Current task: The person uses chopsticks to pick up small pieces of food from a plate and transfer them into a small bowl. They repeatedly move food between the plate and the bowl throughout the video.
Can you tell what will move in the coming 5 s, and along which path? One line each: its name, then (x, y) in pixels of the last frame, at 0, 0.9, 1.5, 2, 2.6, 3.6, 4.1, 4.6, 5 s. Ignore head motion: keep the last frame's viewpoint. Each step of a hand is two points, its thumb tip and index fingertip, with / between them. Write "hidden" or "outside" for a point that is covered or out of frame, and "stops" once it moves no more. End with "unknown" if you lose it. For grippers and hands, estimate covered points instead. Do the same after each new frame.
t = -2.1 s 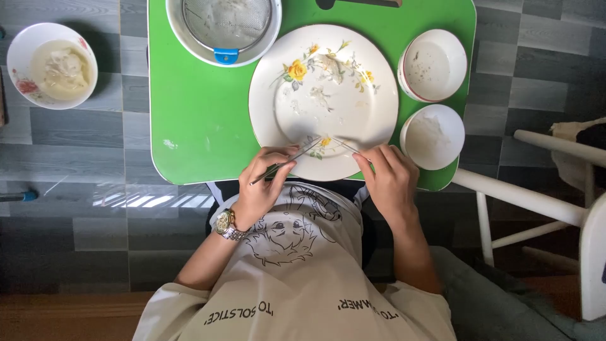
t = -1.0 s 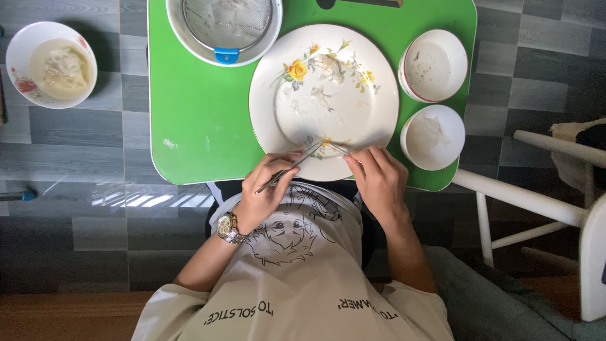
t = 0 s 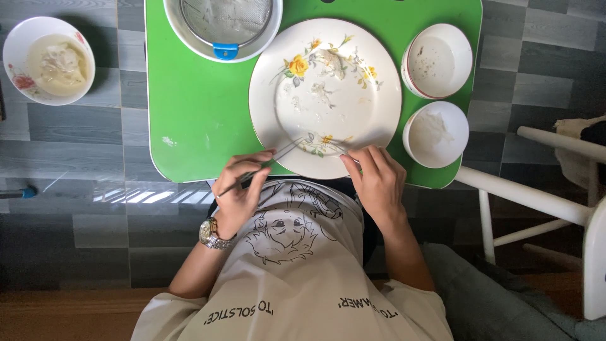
long metal tweezers: (259, 168) (231, 134) stops
shorter metal tweezers: (347, 153) (473, 108) (458, 67) (456, 67) (461, 67) (375, 106) (325, 128) (334, 136) (330, 135)
left hand: (270, 166)/(262, 166) (238, 132)/(226, 135) (233, 136)/(220, 135) (232, 136)/(220, 135) (232, 135)/(220, 134) (231, 137)/(220, 135) (233, 136)/(222, 139) stops
right hand: (341, 154)/(351, 154) (465, 95)/(477, 109) (455, 76)/(476, 77) (455, 73)/(476, 79) (461, 72)/(480, 77) (419, 96)/(427, 123) (328, 125)/(341, 141) (334, 138)/(344, 139) (330, 137)/(340, 139)

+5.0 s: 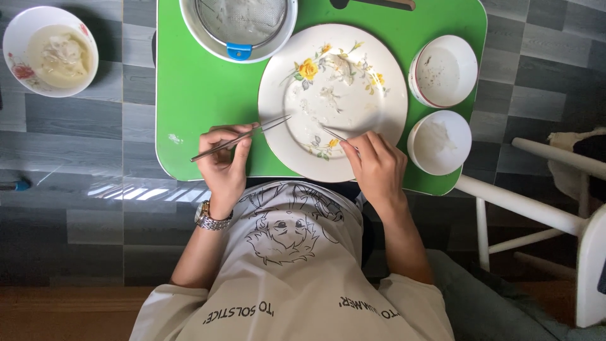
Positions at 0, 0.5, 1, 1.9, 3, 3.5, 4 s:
shorter metal tweezers: (342, 139) (462, 159) (502, 161) (352, 137) (464, 155) (377, 145) (373, 146)
right hand: (342, 140)/(352, 143) (445, 148)/(458, 156) (492, 161)/(509, 169) (348, 139)/(359, 141) (460, 156)/(473, 163) (376, 151)/(386, 154) (370, 147)/(380, 155)

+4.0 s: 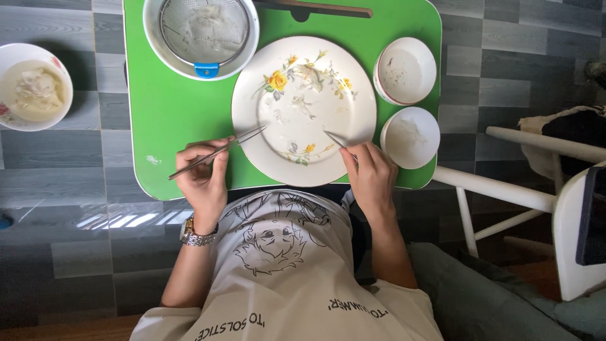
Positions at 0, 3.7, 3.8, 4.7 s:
long metal tweezers: (218, 152) hidden hidden (188, 220)
shorter metal tweezers: (343, 146) (436, 164) (414, 182) (317, 163)
right hand: (341, 147)/(350, 154) (427, 163)/(434, 167) (400, 168)/(408, 170) (315, 164)/(324, 166)

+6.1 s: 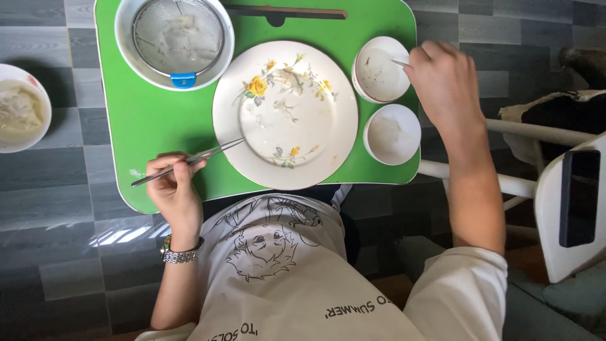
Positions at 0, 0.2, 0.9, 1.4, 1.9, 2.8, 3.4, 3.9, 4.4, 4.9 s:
long metal tweezers: (188, 161) (189, 160) (184, 164) (178, 173) (188, 181) (205, 163) (195, 169) (189, 169) (188, 168) (201, 165)
shorter metal tweezers: (407, 64) (403, 60) (405, 55) (400, 72) (414, 90) (428, 150) (310, 178) (289, 167) (286, 166) (428, 153)
left hand: (180, 162)/(179, 161) (181, 162)/(180, 160) (180, 165)/(178, 165) (178, 176)/(175, 172) (192, 183)/(180, 177) (209, 162)/(193, 162) (201, 166)/(189, 166) (195, 166)/(185, 166) (195, 165)/(184, 165) (208, 164)/(196, 164)
right hand: (414, 71)/(426, 73) (413, 66)/(423, 62) (420, 58)/(428, 59) (408, 79)/(424, 82) (416, 96)/(424, 101) (423, 148)/(434, 151) (307, 178)/(315, 178) (286, 168)/(296, 167) (283, 168)/(293, 169) (423, 150)/(431, 157)

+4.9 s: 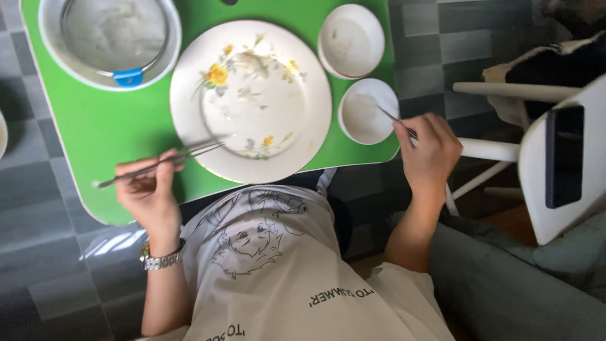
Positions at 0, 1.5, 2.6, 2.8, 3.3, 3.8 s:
long metal tweezers: (162, 162) (151, 172) (214, 145) stops
shorter metal tweezers: (398, 122) (277, 126) (278, 124) (277, 124) (285, 123) (289, 124)
left hand: (169, 160)/(156, 162) (156, 170)/(142, 172) (228, 143)/(217, 149) stops
right hand: (393, 120)/(401, 126) (275, 132)/(288, 133) (277, 129)/(289, 132) (278, 130)/(289, 133) (284, 124)/(294, 128) (287, 124)/(296, 128)

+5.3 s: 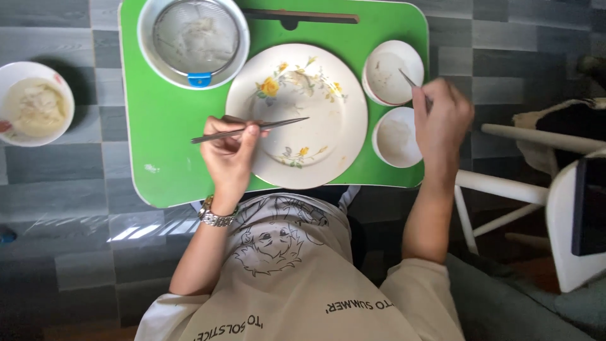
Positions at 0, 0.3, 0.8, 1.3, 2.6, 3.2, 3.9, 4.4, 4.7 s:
long metal tweezers: (250, 130) (245, 122) (240, 116) (241, 119) (218, 145) (229, 152) (206, 158) (240, 166) (265, 162)
shorter metal tweezers: (415, 86) (407, 76) (383, 126) (330, 123) (452, 140) (352, 103) (317, 104) (323, 145) (321, 150)
pale strip of soaked bird's nest: (300, 81) (300, 81) (300, 81) (300, 81) (300, 81) (300, 81) (294, 109) (293, 134) (296, 134)
left hand: (255, 126)/(240, 130) (246, 118)/(234, 124) (232, 109)/(225, 117) (233, 112)/(226, 118) (222, 145)/(204, 148) (239, 149)/(225, 154) (213, 156)/(199, 161) (252, 164)/(238, 168) (276, 161)/(265, 163)
right hand: (412, 90)/(421, 98) (402, 81)/(419, 84) (373, 122)/(385, 121) (335, 123)/(340, 124) (449, 142)/(459, 146) (359, 100)/(357, 101) (314, 107)/(313, 111) (334, 147)/(328, 148) (325, 150)/(325, 150)

